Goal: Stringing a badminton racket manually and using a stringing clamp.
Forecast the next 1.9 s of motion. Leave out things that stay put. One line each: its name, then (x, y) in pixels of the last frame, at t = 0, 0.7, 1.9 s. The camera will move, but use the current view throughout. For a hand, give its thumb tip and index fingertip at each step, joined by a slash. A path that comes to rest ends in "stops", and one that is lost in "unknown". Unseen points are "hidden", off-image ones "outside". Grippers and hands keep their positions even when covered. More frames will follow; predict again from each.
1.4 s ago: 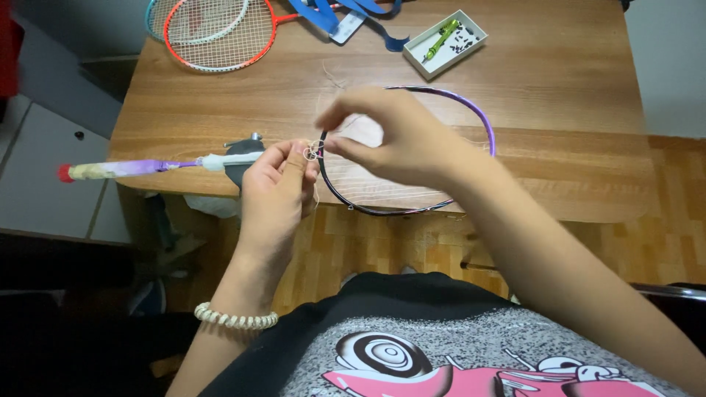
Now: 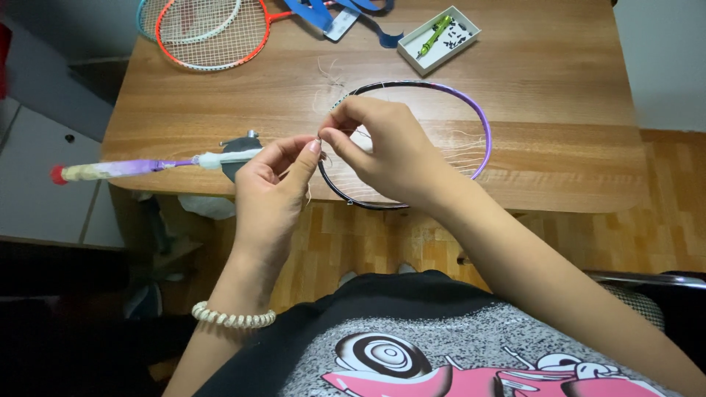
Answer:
thin white racket string: (319, 143) (316, 150) (310, 160)
left hand: (314, 146)/(320, 141) (306, 148)/(316, 161) (306, 152)/(318, 162)
right hand: (324, 138)/(328, 132) (329, 137)/(331, 131) (323, 158)/(327, 151)

